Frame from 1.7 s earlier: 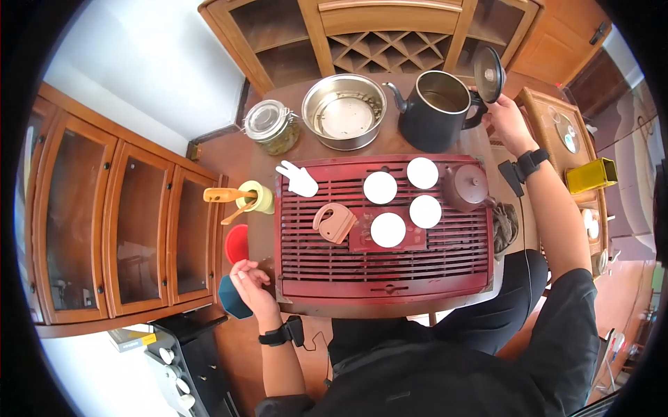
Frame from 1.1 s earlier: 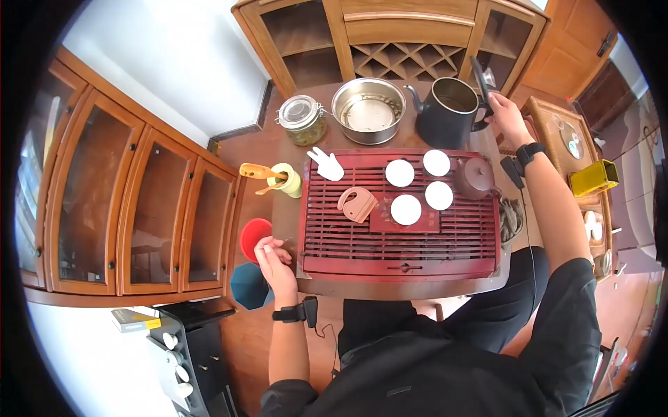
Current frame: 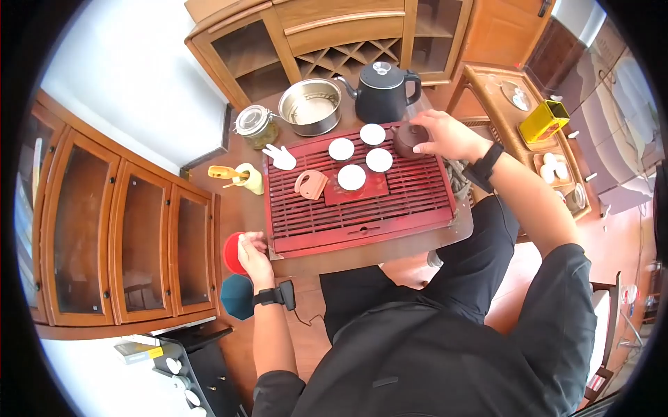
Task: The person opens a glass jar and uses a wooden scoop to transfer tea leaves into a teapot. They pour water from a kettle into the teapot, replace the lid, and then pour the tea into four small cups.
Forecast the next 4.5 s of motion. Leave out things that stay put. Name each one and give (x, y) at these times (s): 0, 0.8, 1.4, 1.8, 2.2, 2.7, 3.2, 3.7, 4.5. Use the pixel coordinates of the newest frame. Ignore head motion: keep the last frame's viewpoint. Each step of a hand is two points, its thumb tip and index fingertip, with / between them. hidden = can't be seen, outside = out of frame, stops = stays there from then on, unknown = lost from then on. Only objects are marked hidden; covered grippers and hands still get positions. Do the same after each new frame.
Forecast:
brown clay teapot lid: (413, 134) (420, 118) (413, 129) (410, 135) stops
left hand: (240, 236)/(254, 234) (245, 235)/(242, 226) (247, 233)/(243, 226) (247, 233)/(245, 226) (248, 234)/(245, 227) (247, 233)/(245, 226) (235, 237)/(234, 230) (187, 189)/(173, 159) (228, 201)/(212, 151)
right hand: (419, 146)/(414, 125) (426, 114)/(424, 109) (419, 125)/(415, 118) (416, 130)/(413, 125) (415, 132)/(413, 126) (415, 134)/(413, 122) (508, 153)/(508, 136) (508, 216)/(505, 201) (502, 212)/(500, 206)

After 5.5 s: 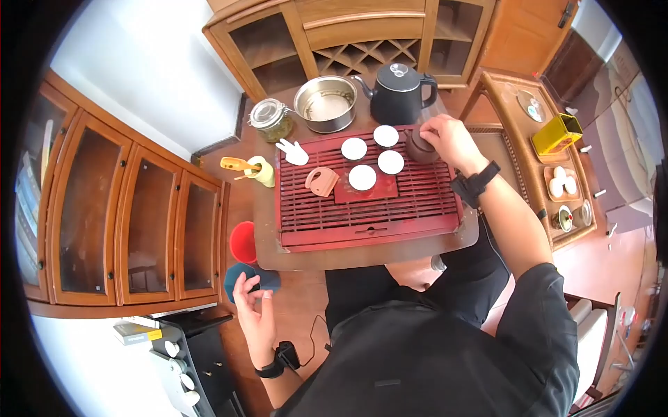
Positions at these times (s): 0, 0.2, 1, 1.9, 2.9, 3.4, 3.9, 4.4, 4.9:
brown clay teapot lid: (423, 139) (438, 114) (428, 130) (423, 141) stops
glass clip-top jar of tea leaves: (271, 120) (271, 120) (271, 120) (271, 120) (270, 116) (274, 118) (239, 95) (187, 149) (300, 224)
left hand: (267, 294)/(244, 273) (264, 287)/(241, 267) (271, 286)/(248, 264) (229, 258)/(203, 233) (255, 126)/(265, 93) (264, 128)/(275, 96) (229, 107)/(234, 72) (169, 178)/(169, 107) (291, 252)/(294, 195)
right hand: (425, 133)/(426, 130) (444, 107)/(444, 107) (432, 123)/(434, 121) (423, 137)/(425, 135) (467, 234)/(462, 236) (498, 246)/(487, 246) (491, 246)/(483, 244) (461, 252)/(456, 250) (428, 155)/(435, 119)

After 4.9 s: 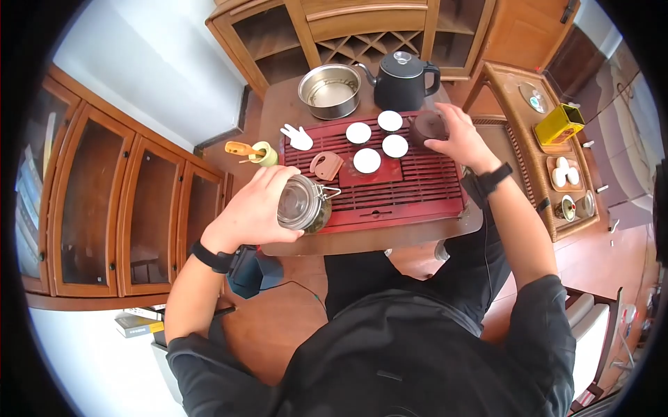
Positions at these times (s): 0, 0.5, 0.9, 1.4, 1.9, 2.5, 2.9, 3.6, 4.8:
brown clay teapot: (428, 130) (429, 136) (418, 179) (400, 185) stops
brown clay teapot lid: (430, 125) (431, 131) (421, 175) (402, 182) (402, 179) (402, 179) (402, 179) (402, 179) hidden
glass clip-top jar of tea leaves: (305, 204) (313, 198) (315, 196) (315, 196) (312, 193) (316, 197) (317, 196) (316, 196) (309, 198)
left hand: (296, 231)/(299, 174) (305, 223)/(307, 170) (307, 221)/(311, 168) (308, 221)/(311, 167) (321, 217)/(309, 165) (318, 217)/(308, 166) (318, 217)/(309, 167) (318, 217)/(311, 168) (303, 211)/(278, 161)
right hand: (432, 139)/(438, 104) (429, 152)/(432, 106) (423, 199)/(417, 147) (402, 207)/(398, 159) (324, 200)/(338, 180) (323, 181)/(330, 178) (326, 181)/(329, 178) (318, 184)/(336, 179) (353, 183)/(355, 170)

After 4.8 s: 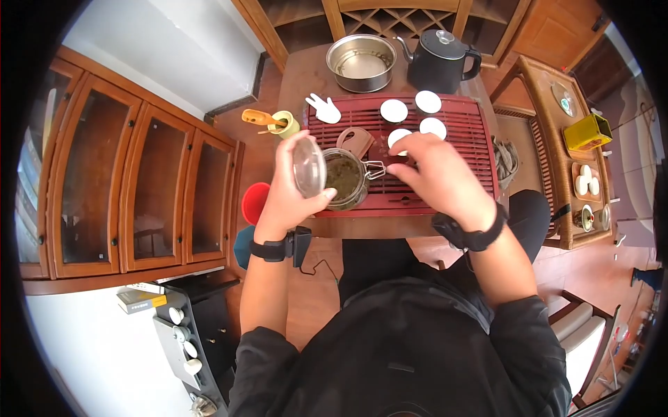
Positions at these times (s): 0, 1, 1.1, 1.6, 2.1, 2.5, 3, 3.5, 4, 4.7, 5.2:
brown clay teapot: (440, 172) (440, 172) (440, 172) (440, 172) (440, 172) (440, 172) (440, 172) (440, 172) (436, 171) (436, 171) (381, 139)
left hand: (332, 193)/(307, 135) (255, 200)/(268, 178) (253, 201)/(271, 180) (251, 196)/(277, 179) (259, 194)/(282, 179) (258, 198)/(278, 181) (262, 200)/(281, 187) (229, 174)/(228, 159) (246, 222)/(231, 193) (291, 231)/(269, 195) (333, 250)/(330, 214)
right hand: (394, 169)/(397, 154) (481, 139)/(478, 136) (483, 139)/(481, 138) (468, 145)/(466, 141) (480, 149)/(474, 139) (486, 141)/(481, 134) (482, 139)/(481, 129) (483, 163)/(484, 151) (455, 196)/(461, 169) (450, 195)/(458, 160) (409, 167)/(409, 116)

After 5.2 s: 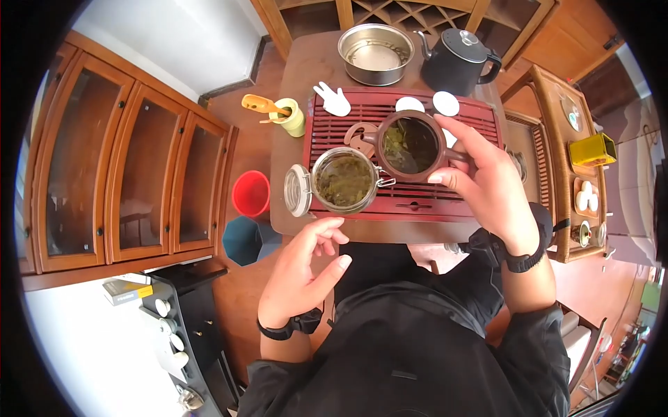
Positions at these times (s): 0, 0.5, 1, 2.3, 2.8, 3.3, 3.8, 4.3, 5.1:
brown clay teapot: (410, 146) (382, 144) (360, 153) (345, 166) (349, 144) (362, 145) (366, 150) (367, 149) (347, 153)
wooden tea scoop: (262, 105) (262, 105) (262, 105) (262, 105) (262, 105) (262, 105) (262, 105) (262, 102) (293, 161)
left hand: (341, 262)/(340, 222) (283, 251)/(274, 219) (280, 255)/(270, 223) (273, 253)/(264, 223) (243, 161)/(248, 143) (253, 129)/(258, 123) (263, 139)/(269, 120) (266, 128)/(279, 106) (249, 188)/(242, 182)
right hand: (434, 178)/(438, 122) (408, 174)/(403, 114) (394, 177)/(357, 128) (394, 191)/(340, 179) (389, 174)/(346, 146) (386, 179)/(371, 122) (390, 183)/(376, 126) (391, 186)/(379, 128) (377, 182)/(347, 142)

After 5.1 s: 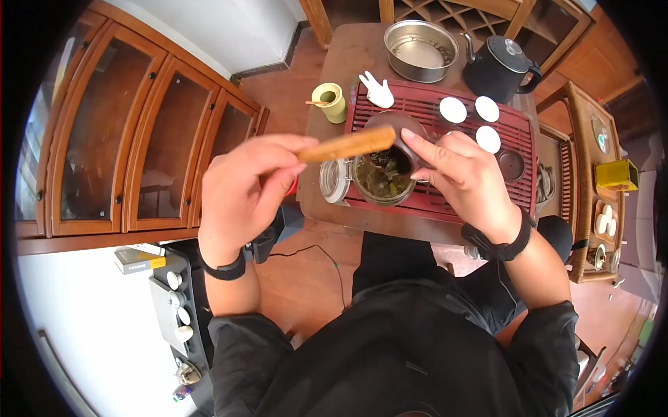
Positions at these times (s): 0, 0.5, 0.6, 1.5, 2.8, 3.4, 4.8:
brown clay teapot: (395, 145) (395, 147) (395, 148) (387, 140) (393, 131) (394, 126) (395, 135)
wooden tea scoop: (348, 145) (378, 166) (380, 152) (373, 156) (389, 162) (372, 141) (377, 153)
left hand: (297, 167)/(293, 160) (328, 191)/(350, 167) (340, 180)/(358, 155) (328, 187)/(345, 158) (343, 191)/(363, 161) (333, 177)/(351, 143) (329, 192)/(351, 152)
right hand: (422, 177)/(402, 133) (420, 178)/(403, 122) (420, 179)/(404, 122) (425, 166)/(391, 136) (434, 166)/(398, 134) (434, 159)/(398, 126) (434, 166)/(401, 135)

